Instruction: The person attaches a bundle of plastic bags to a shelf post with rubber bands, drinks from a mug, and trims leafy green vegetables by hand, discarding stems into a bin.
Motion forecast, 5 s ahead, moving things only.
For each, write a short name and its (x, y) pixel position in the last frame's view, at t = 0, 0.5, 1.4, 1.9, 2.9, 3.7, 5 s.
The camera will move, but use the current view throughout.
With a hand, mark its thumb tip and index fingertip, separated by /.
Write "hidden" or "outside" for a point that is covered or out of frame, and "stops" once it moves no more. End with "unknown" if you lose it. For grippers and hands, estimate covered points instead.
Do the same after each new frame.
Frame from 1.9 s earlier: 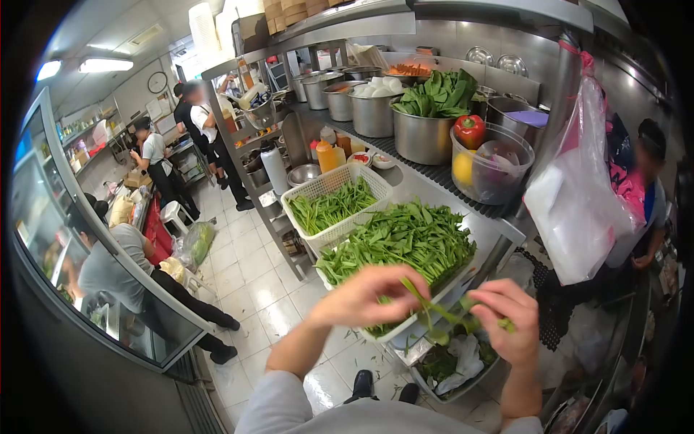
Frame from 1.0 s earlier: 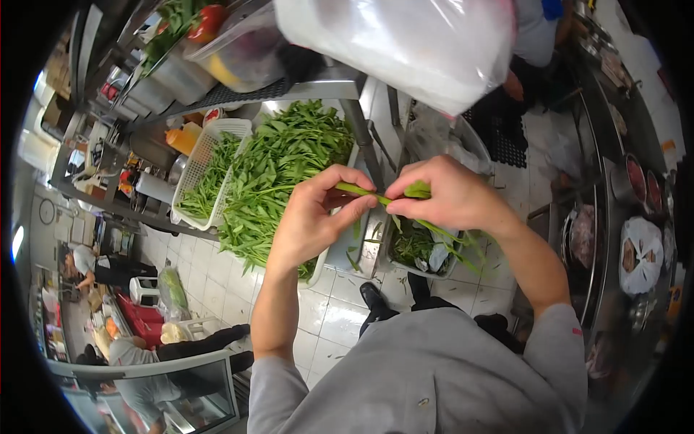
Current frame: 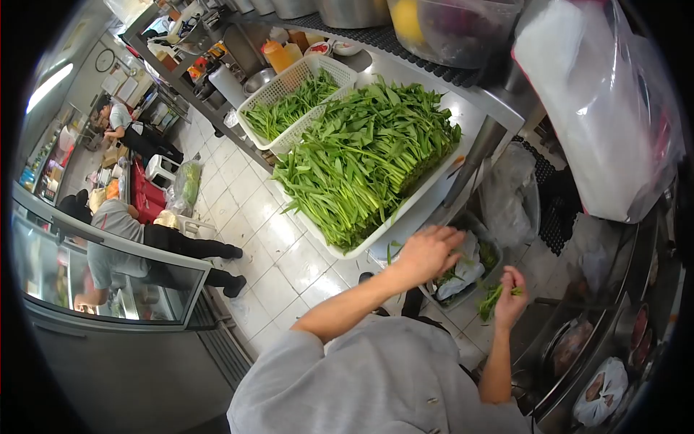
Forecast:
bunch of water spinach stalks: (493, 298) (489, 305) (418, 268) (481, 314) (505, 298) (504, 300) (424, 228)
left hand: (454, 252)/(457, 241) (346, 133)/(350, 125) (391, 234)/(400, 222) (440, 307)/(439, 299) (461, 268)/(464, 255) (410, 162)/(419, 154) (384, 199)/(392, 191)
right hand: (503, 277)/(504, 271) (524, 285)/(516, 278) (409, 248)/(409, 235) (443, 311)/(447, 302) (523, 274)/(516, 275) (522, 278)/(516, 277) (403, 179)/(408, 159)

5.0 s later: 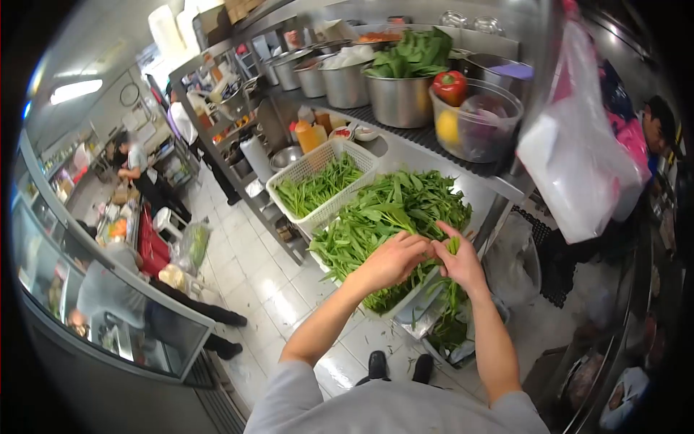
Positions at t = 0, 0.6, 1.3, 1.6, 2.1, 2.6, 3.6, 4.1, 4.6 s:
bunch of water spinach stalks: (452, 284) (439, 258) (418, 247) (420, 243) (411, 224) (360, 253) (397, 241) (428, 257) (431, 301)
long water spinach stalk: hidden hidden hidden (363, 218) (242, 172) (334, 210) (273, 172) (249, 211) (318, 272)
left hand: (422, 263)/(429, 256) (394, 245)/(406, 235) (352, 214)/(364, 204) (345, 216)/(355, 206) (212, 198)/(207, 189) (313, 228)/(310, 221) (231, 213)/(227, 202) (183, 246)/(178, 235) (276, 270)/(273, 259)
right hand: (435, 247)/(437, 232) (408, 243)/(421, 222) (387, 231)/(401, 215) (394, 229)/(402, 222) (397, 227)/(411, 214) (343, 248)/(338, 229) (382, 242)/(385, 233) (413, 233)/(414, 229) (440, 299)/(439, 290)

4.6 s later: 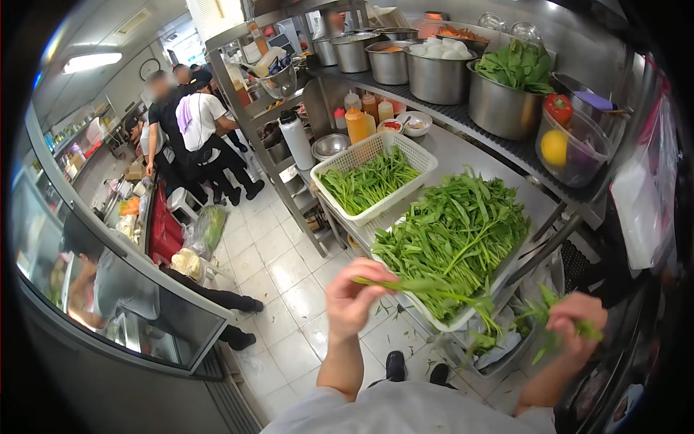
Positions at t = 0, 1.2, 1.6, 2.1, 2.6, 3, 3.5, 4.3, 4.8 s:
bunch of water spinach stalks: (548, 320) (536, 352) (543, 365) (543, 378) (545, 383) (549, 376) (575, 343) (551, 350) (587, 294)
leafy water spinach stalk: hidden (466, 237) (466, 237) (466, 237) (466, 237) (466, 237) (466, 237) (469, 230) (533, 246)
left hand: (382, 289)/(380, 277) (525, 331)/(520, 328) (516, 364)/(523, 355) (512, 376)/(513, 371) (512, 383)/(509, 379) (522, 366)/(521, 364) (549, 326)/(552, 317) (460, 251)/(452, 246) (507, 261)/(508, 242)
right hand: (556, 318)/(555, 309) (528, 348)/(533, 342) (524, 364)/(525, 357) (518, 377)/(518, 372) (515, 386)/(517, 381) (536, 368)/(539, 369) (605, 320)/(598, 315) (568, 330)/(564, 324) (556, 293)/(563, 278)

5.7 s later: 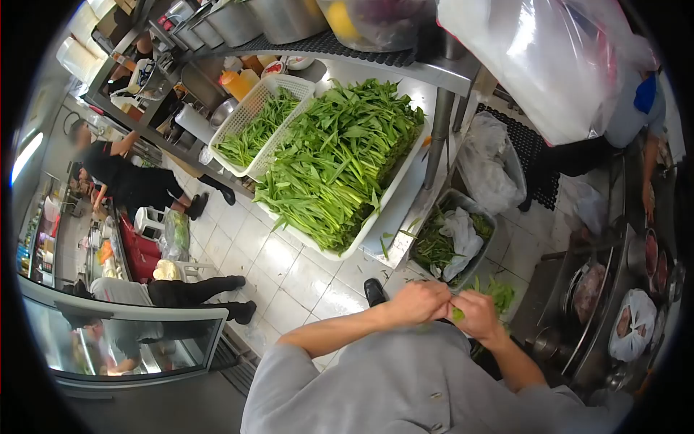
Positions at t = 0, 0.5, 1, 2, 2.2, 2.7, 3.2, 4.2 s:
bunch of water spinach stalks: (486, 302) (507, 299) (489, 303) (486, 241) (453, 205) (476, 270) (489, 311) (496, 273)
leafy water spinach stalk: hidden hidden (329, 121) (312, 136) (353, 202) hidden hidden hidden
left hand: (446, 304)/(441, 299) (427, 221)/(430, 204) (315, 138)/(325, 121) (233, 166)/(229, 149) (318, 215)/(311, 197) (413, 279)/(410, 272) (455, 294)/(451, 291) (311, 216)/(318, 210)
right hand: (449, 309)/(455, 306) (514, 272)/(514, 272) (510, 269)/(501, 270) (442, 224)/(442, 209) (377, 214)/(372, 197) (424, 284)/(425, 270) (463, 306)/(465, 300) (521, 245)/(520, 238)

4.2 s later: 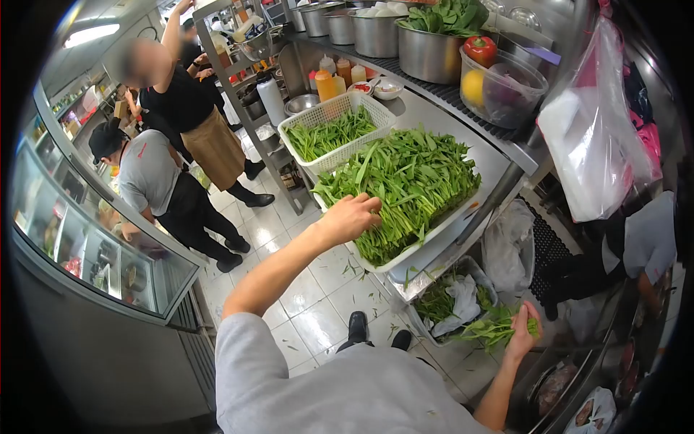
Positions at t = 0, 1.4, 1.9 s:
bunch of water spinach stalks: (497, 327) (480, 324) (494, 350)
left hand: (369, 223)/(376, 220) (454, 299)/(462, 284) (453, 331)/(452, 324)
right hand: (525, 308)/(525, 303) (461, 300)/(466, 285) (459, 334)/(463, 327)

